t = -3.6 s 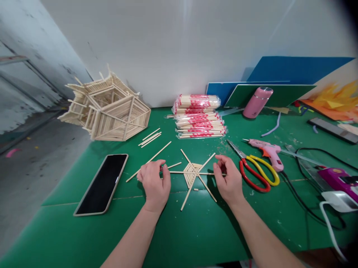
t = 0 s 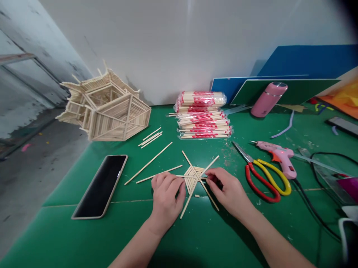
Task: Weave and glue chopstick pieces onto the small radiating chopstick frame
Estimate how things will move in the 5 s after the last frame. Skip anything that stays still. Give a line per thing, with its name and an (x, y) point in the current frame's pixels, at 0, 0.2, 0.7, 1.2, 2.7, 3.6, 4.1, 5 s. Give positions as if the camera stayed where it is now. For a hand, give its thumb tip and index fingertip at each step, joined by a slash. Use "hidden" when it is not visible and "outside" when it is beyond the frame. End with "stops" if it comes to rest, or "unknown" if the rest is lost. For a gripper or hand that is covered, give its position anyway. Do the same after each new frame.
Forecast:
small radiating chopstick frame: (196, 177) (197, 176) (195, 176) (197, 175) (196, 171) stops
tiny chopstick offcut: (197, 196) (197, 196) (197, 196) (197, 196) (197, 196) (200, 191) (202, 188) (199, 180)
medium-length chopstick: (159, 174) (159, 174) (176, 165) (158, 164) (145, 169) stops
left hand: (184, 183)/(186, 183) (180, 180)/(183, 179) (172, 166)/(170, 171) (159, 170)/(158, 171) (183, 176)/(187, 176) (196, 188)/(200, 186) (198, 187)/(201, 190) (194, 188)/(199, 181)
right hand: (211, 180)/(205, 175) (213, 181)/(208, 176) (216, 179)/(213, 172) (214, 177)/(210, 173) (224, 171)/(219, 166) (209, 183)/(209, 176) (205, 190)/(204, 174) (203, 181)/(198, 169)

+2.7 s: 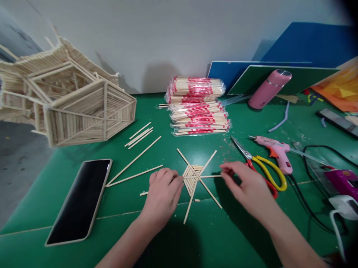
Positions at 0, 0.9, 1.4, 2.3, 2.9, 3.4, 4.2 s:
tiny chopstick offcut: (197, 200) (201, 198) (203, 197) (198, 184) stops
left hand: (181, 183)/(185, 181) (198, 201)/(203, 197) (200, 199)/(204, 202) (194, 195)/(199, 186) (196, 191)/(199, 186) (196, 190)/(198, 188) (145, 191)/(147, 186)
right hand: (226, 175)/(220, 169) (211, 191)/(212, 184) (207, 199)/(206, 184) (203, 186)/(197, 173) (203, 183)/(198, 171) (202, 183)/(198, 171) (201, 186)/(196, 182)

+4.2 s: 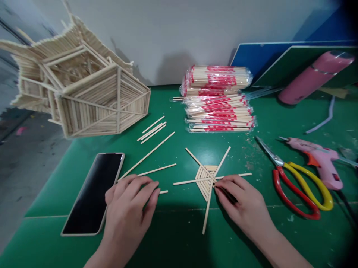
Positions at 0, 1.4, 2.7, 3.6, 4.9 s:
tiny chopstick offcut: (214, 185) (213, 182) (213, 183) (214, 186) (221, 211)
left hand: (158, 192)/(159, 185) (212, 205)/(216, 202) (196, 196)/(199, 191) (164, 197)/(165, 191) (158, 196)/(162, 189)
right hand: (220, 192)/(214, 186) (220, 187)/(213, 184) (221, 188)/(213, 185) (222, 189)/(218, 192) (230, 218)/(221, 213)

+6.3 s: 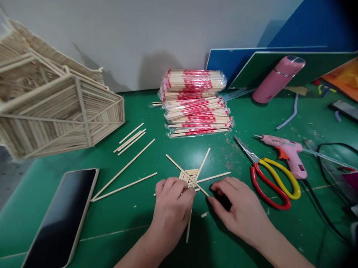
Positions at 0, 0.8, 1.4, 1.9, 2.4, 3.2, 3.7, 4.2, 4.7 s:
red and yellow scissors: (265, 170) (265, 170) (265, 170) (265, 170) (265, 170) (265, 170) (261, 169) (266, 165) (239, 199)
short chopstick piece: (194, 191) (194, 186) (195, 186) (195, 185) (195, 185) (196, 186) (196, 199) (207, 212) (194, 193)
left hand: (193, 192)/(197, 195) (193, 187)/(196, 190) (194, 186)/(196, 188) (193, 186)/(196, 188) (193, 185)/(196, 188) (192, 187)/(197, 191) (194, 201)/(196, 206) (206, 215)/(205, 222) (197, 195)/(197, 199)
right hand: (214, 198)/(213, 195) (211, 196)/(215, 204) stops

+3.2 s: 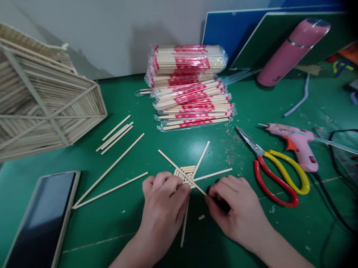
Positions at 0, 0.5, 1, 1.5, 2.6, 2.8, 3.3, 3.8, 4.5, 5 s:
red and yellow scissors: (270, 164) (265, 162) (271, 158) (241, 200) (229, 215) (230, 215) (235, 227) (236, 230) (238, 234) (233, 225)
short chopstick piece: (191, 188) (190, 206) (203, 227) (186, 206) (187, 203) (187, 206) (197, 231) (209, 243) (201, 237) (196, 221)
left hand: (187, 189)/(193, 192) (188, 210)/(191, 215) (202, 233)/(201, 240) (189, 210)/(190, 213) (189, 209)/(188, 201) (191, 212)/(195, 211) (199, 236)/(211, 244) (208, 252)/(217, 248) (203, 244)/(210, 246) (196, 228)/(206, 238)
right hand: (211, 197)/(212, 202) (283, 174)/(287, 162) (288, 166)/(285, 163) (248, 237)/(242, 193) (237, 242)/(227, 208) (238, 245)/(229, 209) outside/(233, 219) unknown

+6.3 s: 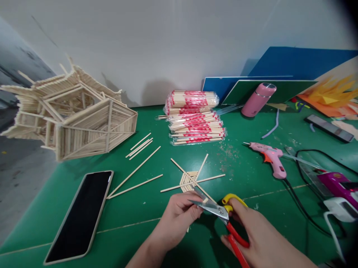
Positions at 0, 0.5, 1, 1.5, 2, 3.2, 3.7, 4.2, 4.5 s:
red and yellow scissors: (228, 217) (226, 212) (228, 218) (225, 213) (225, 215) (223, 212) (223, 209) (226, 215) (223, 210)
left hand: (206, 206)/(211, 211) (203, 203)/(209, 212) (205, 209)/(209, 212) (202, 202)/(210, 213) (200, 203)/(209, 210) (202, 202)/(204, 206) (202, 200)/(209, 209) (207, 207)/(214, 211) (202, 199)/(209, 210)
right hand: (226, 236)/(225, 217) (225, 236)/(224, 207) (226, 240)/(227, 222) (222, 236)/(224, 212) (225, 234)/(225, 220) (223, 230)/(221, 217) (221, 231)/(223, 208) (227, 231)/(225, 220) (222, 232)/(223, 211)

